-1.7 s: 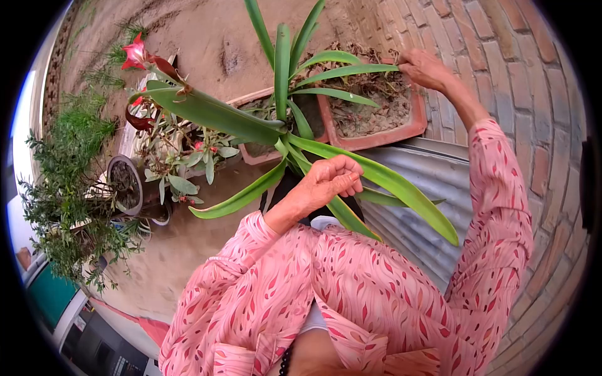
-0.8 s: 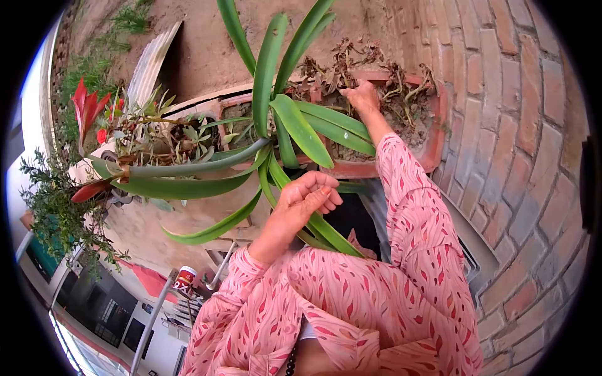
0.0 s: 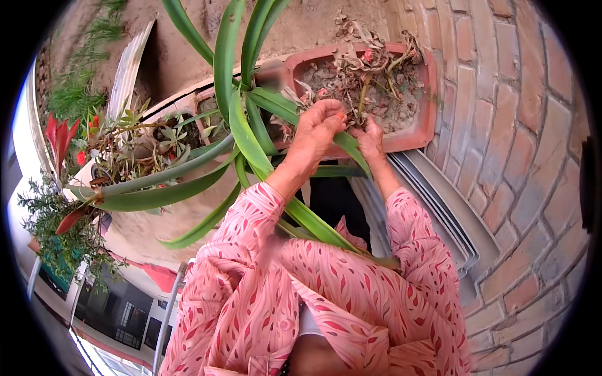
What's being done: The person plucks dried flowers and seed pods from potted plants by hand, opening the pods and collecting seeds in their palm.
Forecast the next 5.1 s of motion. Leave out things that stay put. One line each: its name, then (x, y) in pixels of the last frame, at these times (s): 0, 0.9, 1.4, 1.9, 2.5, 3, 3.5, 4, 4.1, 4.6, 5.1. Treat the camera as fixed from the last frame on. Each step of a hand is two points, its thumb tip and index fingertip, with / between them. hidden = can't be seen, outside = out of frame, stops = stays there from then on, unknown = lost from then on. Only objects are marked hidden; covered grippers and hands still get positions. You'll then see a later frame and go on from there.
dried flowering plant with withered pink blooms: (362, 70) (398, 146) (396, 152) (371, 134) (369, 134) (368, 135) (381, 133) (399, 138) (401, 122) (403, 90) (411, 100)
left hand: (342, 114)/(341, 104) (369, 147)/(367, 132) (370, 150)/(371, 137) (366, 140)/(368, 135) (359, 137)/(358, 132) (360, 139)/(361, 137) (356, 126)/(361, 125) (350, 121)/(361, 122) (352, 122)/(362, 124) (353, 125)/(360, 125) (336, 113)/(343, 112)
right hand: (349, 129)/(350, 116) (391, 145)/(383, 130) (400, 144)/(392, 133) (385, 132)/(383, 120) (379, 140)/(380, 141) (385, 131)/(385, 131) (401, 114)/(396, 107) (362, 149)/(358, 138) (385, 142)/(382, 132) (426, 87)/(414, 90) (408, 121)/(414, 107)

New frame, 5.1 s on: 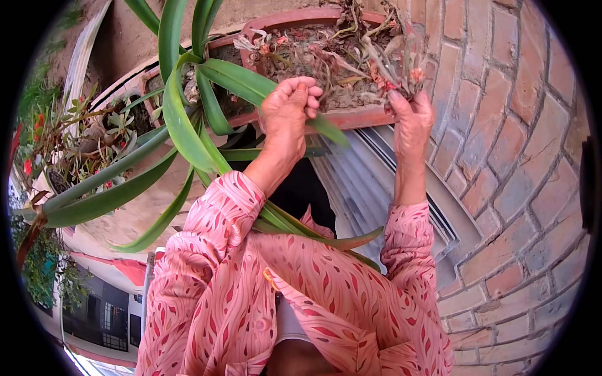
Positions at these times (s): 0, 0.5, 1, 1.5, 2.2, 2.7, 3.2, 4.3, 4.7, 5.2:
dried flowering plant with withered pink blooms: (395, 70) (353, 141) (361, 135) (354, 146) (357, 145) (340, 120) (363, 141) (368, 115) (271, 22) (271, 22)
left hand: (305, 81)/(313, 80) (342, 117)/(345, 118) (340, 130)/(338, 129) (342, 136)/(343, 137) (350, 134)/(340, 147) (339, 123)/(345, 122) (345, 131)/(345, 131) (355, 123)/(361, 120) (339, 108)/(345, 118) (329, 113)/(334, 127)
right hand: (393, 94)/(399, 78) (370, 153)/(361, 137) (417, 103)/(404, 88) (365, 124)/(363, 115) (371, 105)/(368, 99) (326, 162)/(324, 149) (405, 112)/(404, 104) (359, 140)/(363, 128) (342, 132)/(347, 120) (343, 85)/(342, 80)

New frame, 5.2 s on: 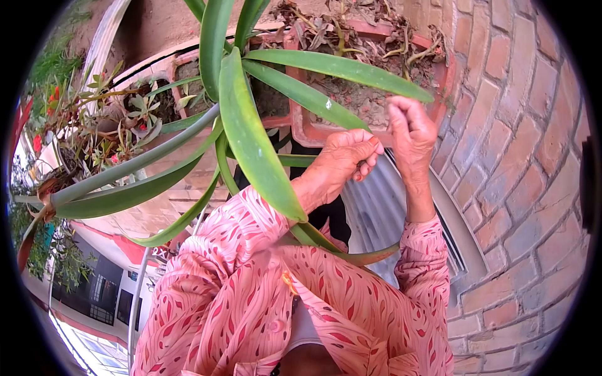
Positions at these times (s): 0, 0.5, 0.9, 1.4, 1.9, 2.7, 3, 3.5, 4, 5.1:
dried flowering plant with withered pink blooms: (329, 33) (329, 33) (314, 21) (343, 40) (368, 58) (375, 77) (372, 82) (370, 81) (372, 78) (335, 44)
left hand: (376, 137)/(378, 153) (319, 85)/(331, 102) (277, 85)/(288, 90) (309, 81)/(318, 85) (329, 81)/(339, 84) (349, 88)/(355, 93) (354, 87)/(353, 98) (352, 96)/(350, 99) (349, 96)/(350, 98) (348, 90)/(349, 99)
right hand: (392, 111)/(392, 106) (324, 116)/(324, 109) (297, 63)/(298, 49) (342, 66)/(342, 60) (366, 81)/(367, 75) (374, 99)/(375, 89) (364, 103)/(367, 92) (361, 98)/(363, 88) (368, 98)/(366, 88) (400, 75)/(402, 62)

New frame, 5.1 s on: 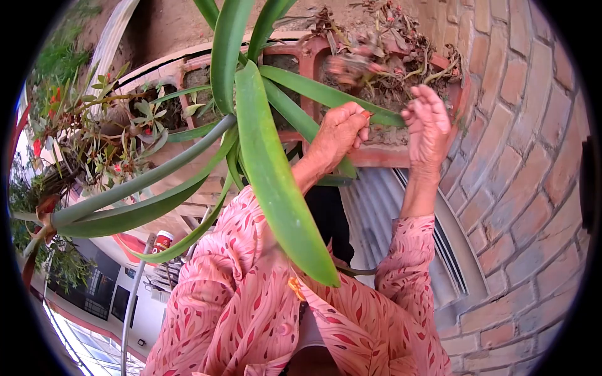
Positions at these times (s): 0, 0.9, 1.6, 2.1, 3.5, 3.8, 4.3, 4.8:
dried flowering plant with withered pink blooms: (357, 64) (366, 53) (392, 122) (388, 127) (398, 130) (395, 137) (383, 158) (373, 169)
dried flowering plant with withered pink blooms: (425, 64) (425, 64) (425, 64) (425, 64) (425, 64) (429, 61) (450, 85) (445, 119)
left hand: (368, 114)/(368, 124) (369, 119)/(371, 131) (382, 128)/(384, 139) (376, 128)/(375, 140) (404, 112)/(399, 120) (400, 129)/(396, 137) (398, 139)/(397, 145) (389, 150)/(393, 152)
right hand: (421, 102)/(423, 87) (392, 60)/(390, 48) (413, 141)/(408, 124) (408, 150)/(404, 133) (419, 139)/(417, 128) (421, 39)/(439, 32) (461, 86)/(456, 71) (466, 125)/(456, 109)

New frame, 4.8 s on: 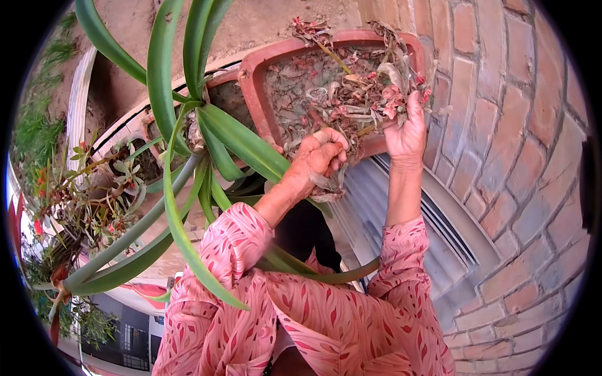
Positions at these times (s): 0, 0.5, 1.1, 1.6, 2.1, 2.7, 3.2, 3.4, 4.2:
dried flowering plant with withered pink blooms: (331, 169) (320, 162) (324, 163) (305, 142) (304, 160) stops
dried flowering plant with withered pink blooms: (390, 94) (387, 111) (385, 132) (380, 122) (378, 147) (373, 156) (365, 164) (368, 162) (383, 162)
left hand: (340, 146)/(345, 147) (349, 139)/(351, 145) (333, 126)/(338, 125) (346, 133)/(353, 123) (367, 179)/(366, 169) (356, 185)/(352, 181) (348, 184)/(350, 174) (348, 185)/(351, 173) (350, 187)/(358, 168)
right hand: (417, 92)/(401, 79) (407, 115)/(397, 103) (407, 136)/(392, 123) (370, 130)/(389, 114) (381, 147)/(387, 127) (369, 173)/(376, 142) (363, 136)/(367, 111) (385, 137)/(383, 121) (414, 126)/(403, 116)

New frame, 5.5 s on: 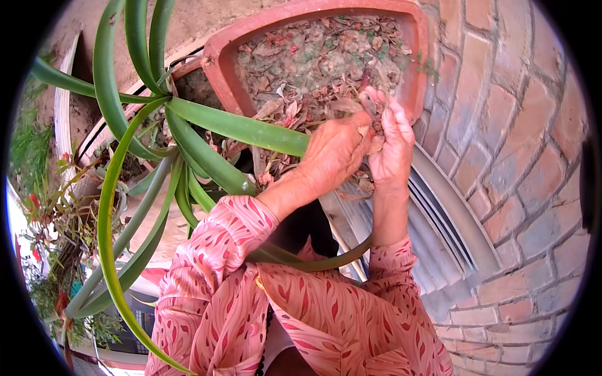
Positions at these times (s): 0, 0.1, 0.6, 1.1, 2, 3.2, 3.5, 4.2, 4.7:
dried flowering plant with withered pink blooms: (372, 132) (371, 122) (366, 117) (361, 158) (350, 170) (348, 175) (346, 173) (364, 155) (364, 155)
left hand: (369, 133)/(361, 136) (372, 141)/(365, 142) (380, 195)/(378, 192) (324, 229)/(323, 230) (317, 214)/(322, 213) (302, 185)/(310, 184) (301, 185)/(307, 182) (287, 176)/(295, 174) (289, 174)/(298, 175)
right hand: (392, 108)/(381, 91) (395, 108)/(385, 91) (400, 103)/(392, 87) (429, 112)/(427, 93) (341, 133)/(344, 136) (345, 139)/(338, 131) (343, 141)/(343, 136) (291, 201)/(293, 194) (302, 189)/(308, 185)

